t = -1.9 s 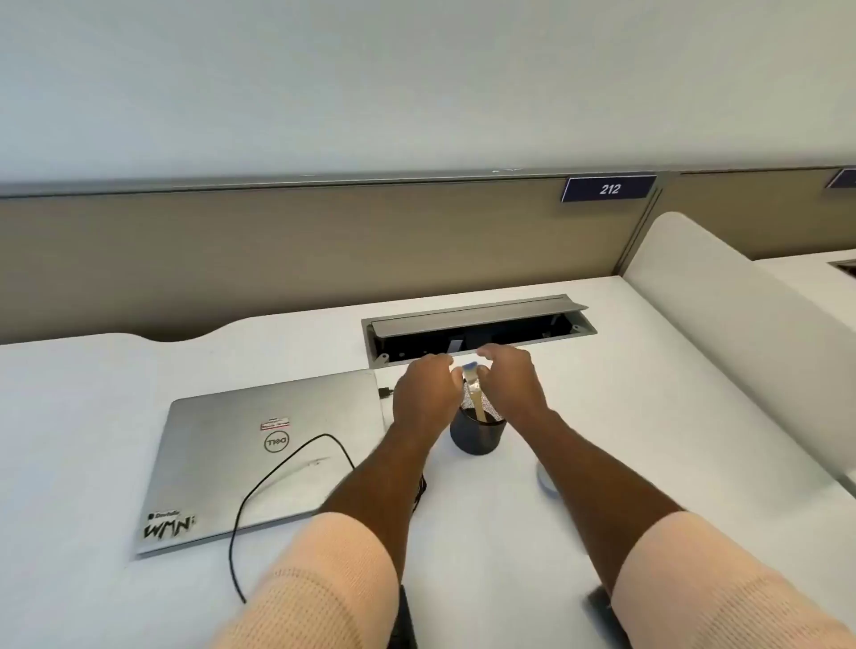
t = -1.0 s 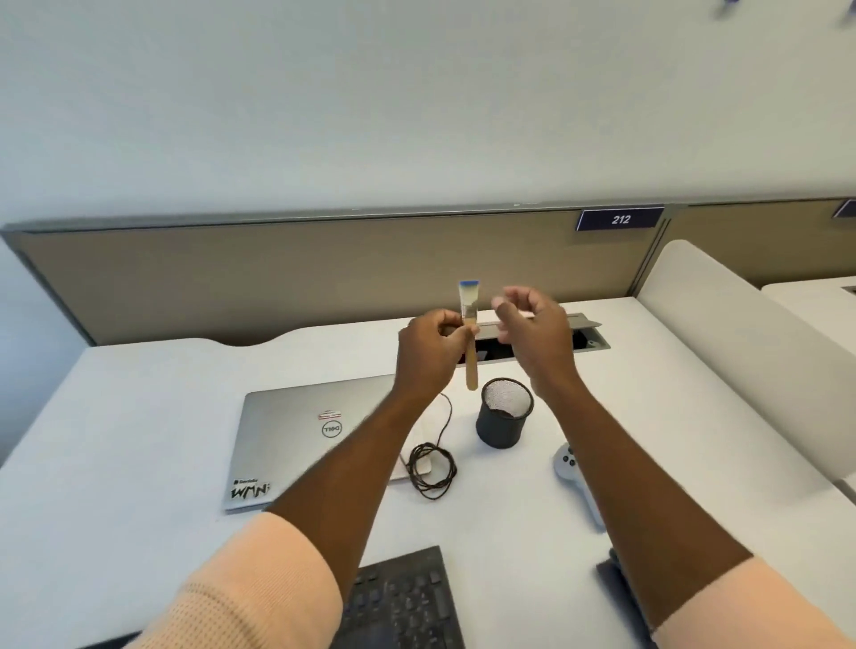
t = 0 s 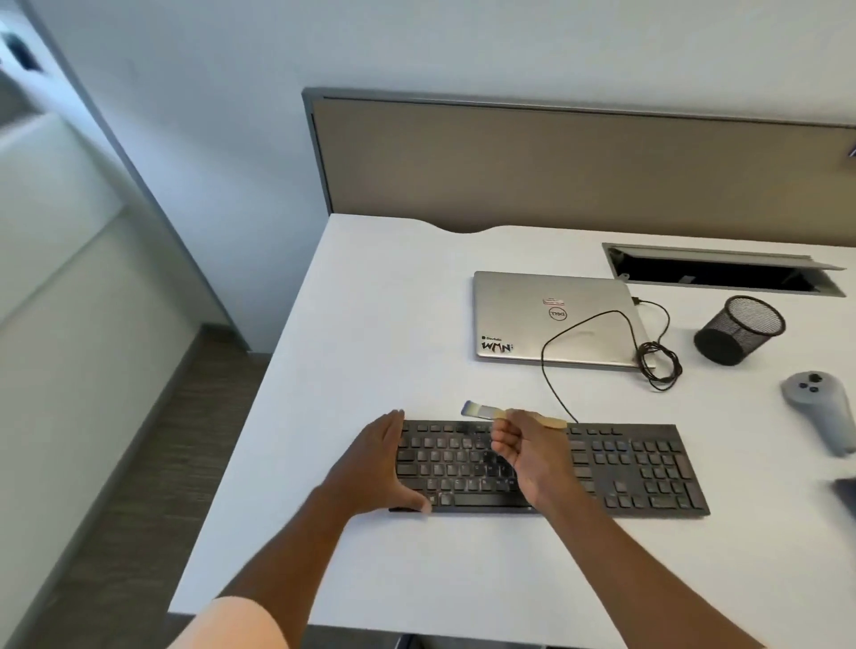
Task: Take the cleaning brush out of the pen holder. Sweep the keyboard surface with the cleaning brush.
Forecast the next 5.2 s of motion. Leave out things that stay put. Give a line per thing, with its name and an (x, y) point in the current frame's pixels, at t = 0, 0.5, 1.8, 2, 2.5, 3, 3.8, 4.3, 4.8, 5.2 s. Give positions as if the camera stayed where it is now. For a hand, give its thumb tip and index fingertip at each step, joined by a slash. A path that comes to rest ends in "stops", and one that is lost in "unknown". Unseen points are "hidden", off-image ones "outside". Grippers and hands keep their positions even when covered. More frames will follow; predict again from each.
small wooden-handled cleaning brush: (514, 416) (424, 410) (448, 393) (467, 399) (473, 391) (485, 397) (513, 401) (530, 395) (533, 399) (543, 402)
left hand: (435, 503)/(397, 408) (425, 516)/(386, 404) (441, 516)/(413, 400) (444, 515)/(419, 402) (457, 512)/(436, 401) (474, 511)/(453, 401) (496, 514)/(476, 403) (515, 514)/(491, 401) (523, 514)/(502, 404) (523, 515)/(511, 405)
right hand: (507, 414)/(500, 417) (417, 415)/(417, 421) (448, 398)/(447, 403) (465, 400)/(468, 405) (470, 396)/(470, 401) (482, 399)/(484, 406) (511, 402)/(515, 408) (525, 396)/(526, 402) (527, 405)/(528, 410) (541, 405)/(545, 410)

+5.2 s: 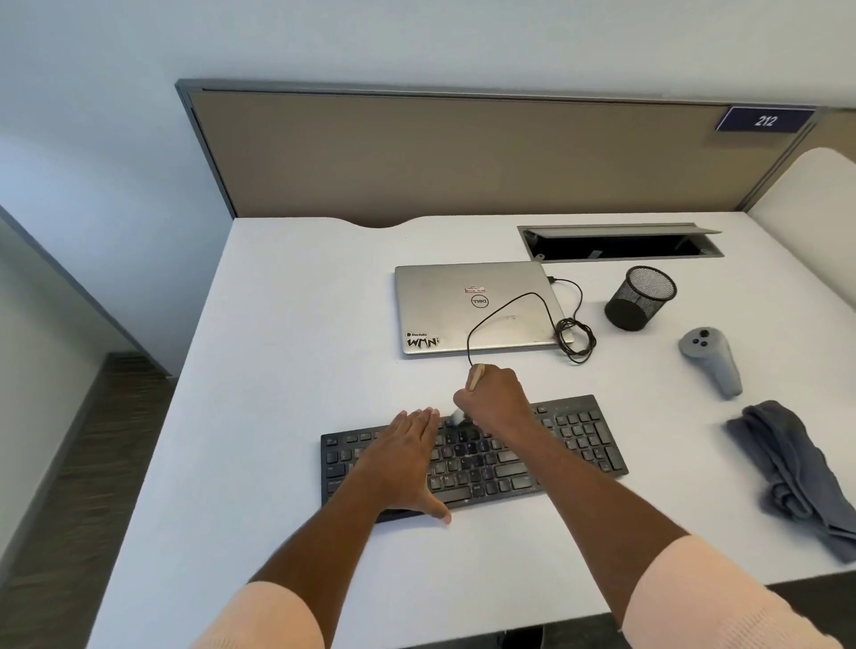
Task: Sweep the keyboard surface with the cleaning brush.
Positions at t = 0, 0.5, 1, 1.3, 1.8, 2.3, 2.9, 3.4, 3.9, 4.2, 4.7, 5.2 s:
small wooden-handled cleaning brush: (468, 393) (479, 381) (491, 389) (499, 385) (508, 376) (524, 378) (545, 379) (553, 377) (570, 376) (586, 378) (609, 370) (611, 377)
left hand: (460, 510)/(439, 401) (471, 501)/(453, 397) (470, 497)/(457, 396) (471, 499)/(462, 395) (469, 493)/(464, 392) (481, 493)/(470, 386) (506, 493)/(491, 388) (532, 490)/(514, 388) (541, 486)/(525, 386) (544, 488)/(526, 388) (548, 487)/(538, 390) (549, 485)/(539, 389)
right hand: (467, 397)/(471, 401) (476, 385)/(478, 388) (488, 391)/(494, 395) (496, 386)/(500, 391) (509, 381)/(510, 387) (522, 378)/(526, 384) (543, 382)/(544, 385) (551, 382)/(551, 386) (568, 377)/(571, 381) (582, 379)/(585, 382) (610, 372)/(607, 376) (613, 381)/(610, 385)

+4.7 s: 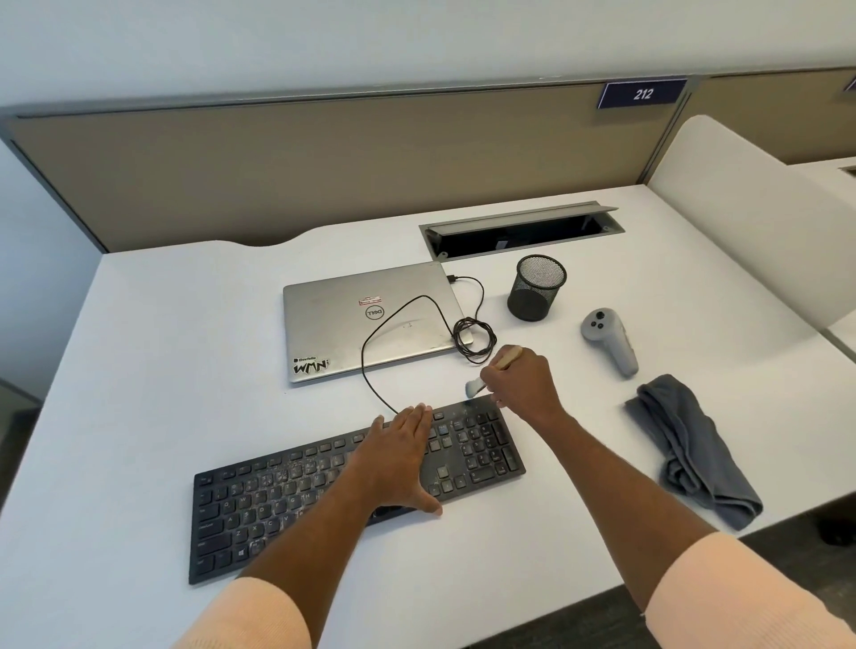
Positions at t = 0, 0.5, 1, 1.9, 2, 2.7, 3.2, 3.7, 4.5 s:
small wooden-handled cleaning brush: (494, 372) (497, 379) (495, 392) (483, 399) (475, 399) (467, 401) (468, 411) (469, 419) (485, 384)
left hand: (444, 506)/(430, 402) (445, 503)/(430, 401) (445, 503)/(430, 401) (439, 506)/(420, 404) (440, 506)/(420, 404) (431, 506)/(411, 408) (431, 507)/(411, 408) (431, 507)/(411, 407) (413, 512)/(388, 410)
right hand: (494, 375)/(492, 378) (498, 383)/(497, 388) (496, 395)/(495, 403) (481, 406)/(479, 415) (475, 404)/(470, 414) (471, 403)/(465, 414) (465, 417)/(467, 428) (473, 424)/(469, 431) (493, 372)/(482, 393)

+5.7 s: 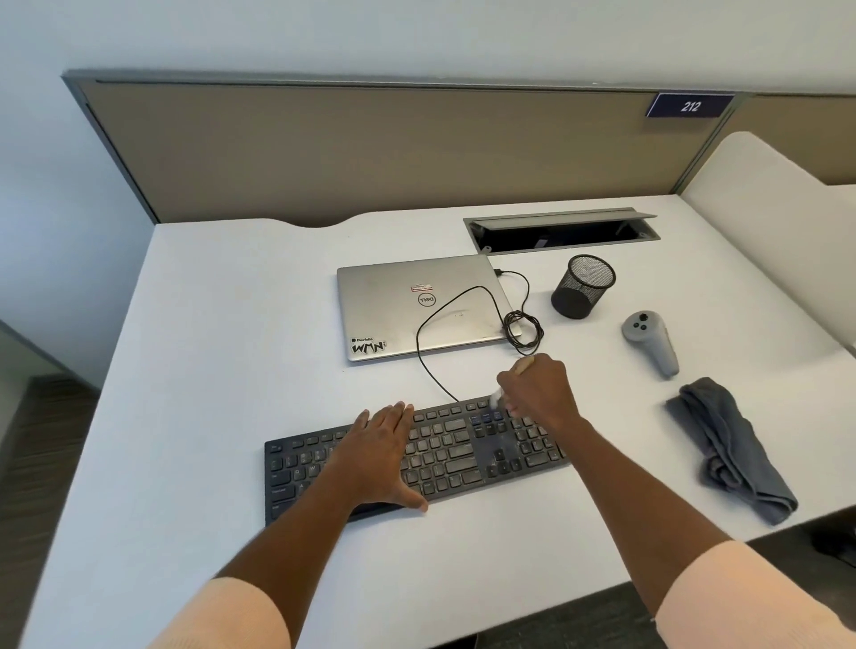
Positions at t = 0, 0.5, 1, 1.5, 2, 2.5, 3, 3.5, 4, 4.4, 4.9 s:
small wooden-handled cleaning brush: (511, 381) (503, 383) (518, 376) (504, 384) (499, 374) (498, 383) (510, 386) (496, 377) (495, 387) (484, 386) (496, 381)
right hand: (511, 382)/(509, 392) (508, 388)/(500, 398) (525, 375)/(516, 390) (509, 382)/(503, 396) (503, 373)/(497, 388) (502, 383)/(497, 397) (512, 389)/(507, 399) (502, 380)/(496, 392) (497, 389)/(494, 402) (488, 380)/(484, 397) (500, 382)/(496, 397)

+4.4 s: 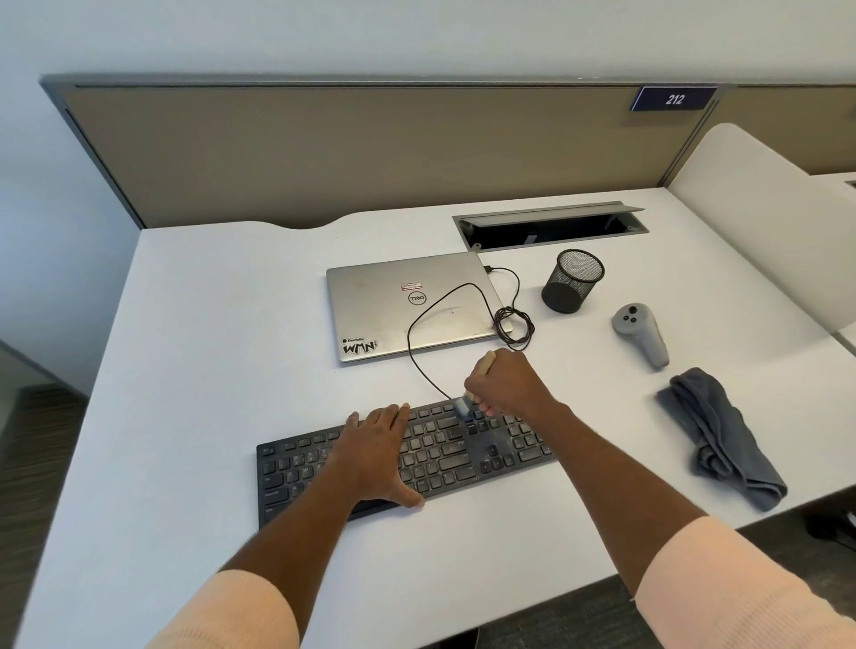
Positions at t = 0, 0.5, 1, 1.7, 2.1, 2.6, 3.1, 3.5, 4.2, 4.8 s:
small wooden-handled cleaning brush: (475, 383) (487, 378) (479, 373) (472, 379) (467, 384) (463, 380) (470, 384) (466, 388) (446, 375) (439, 381)
right hand: (479, 376)/(476, 394) (491, 378)/(487, 393) (483, 374)/(477, 388) (474, 380)/(470, 391) (470, 382)/(465, 398) (466, 378)/(462, 392) (471, 388)/(470, 400) (467, 387)/(465, 403) (447, 375)/(445, 389) (441, 387)/(442, 399)

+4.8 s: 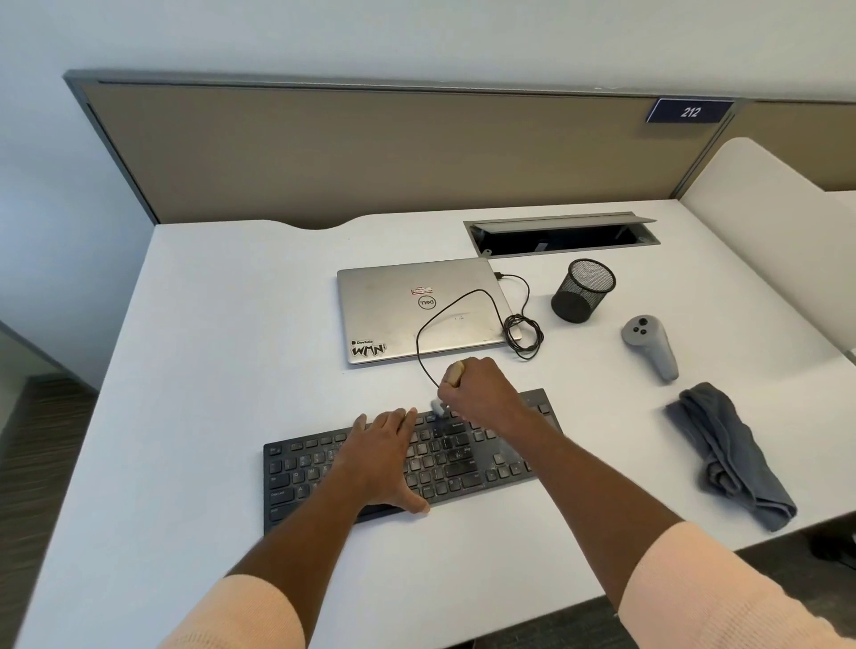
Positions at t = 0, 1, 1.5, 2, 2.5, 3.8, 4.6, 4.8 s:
small wooden-handled cleaning brush: (448, 387) (454, 394) (461, 381) (468, 384) (446, 389) (444, 392) (421, 389) (417, 401)
left hand: (429, 504)/(414, 403) (430, 504)/(414, 403) (430, 503)/(414, 403) (420, 513)/(406, 406) (381, 521)/(357, 414) stops
right hand: (450, 393)/(450, 405) (458, 390)/(465, 400) (464, 382)/(464, 397) (467, 382)/(462, 390) (450, 389)/(444, 399) (446, 395)/(446, 408) (426, 390)/(421, 403) (420, 398)/(421, 414)

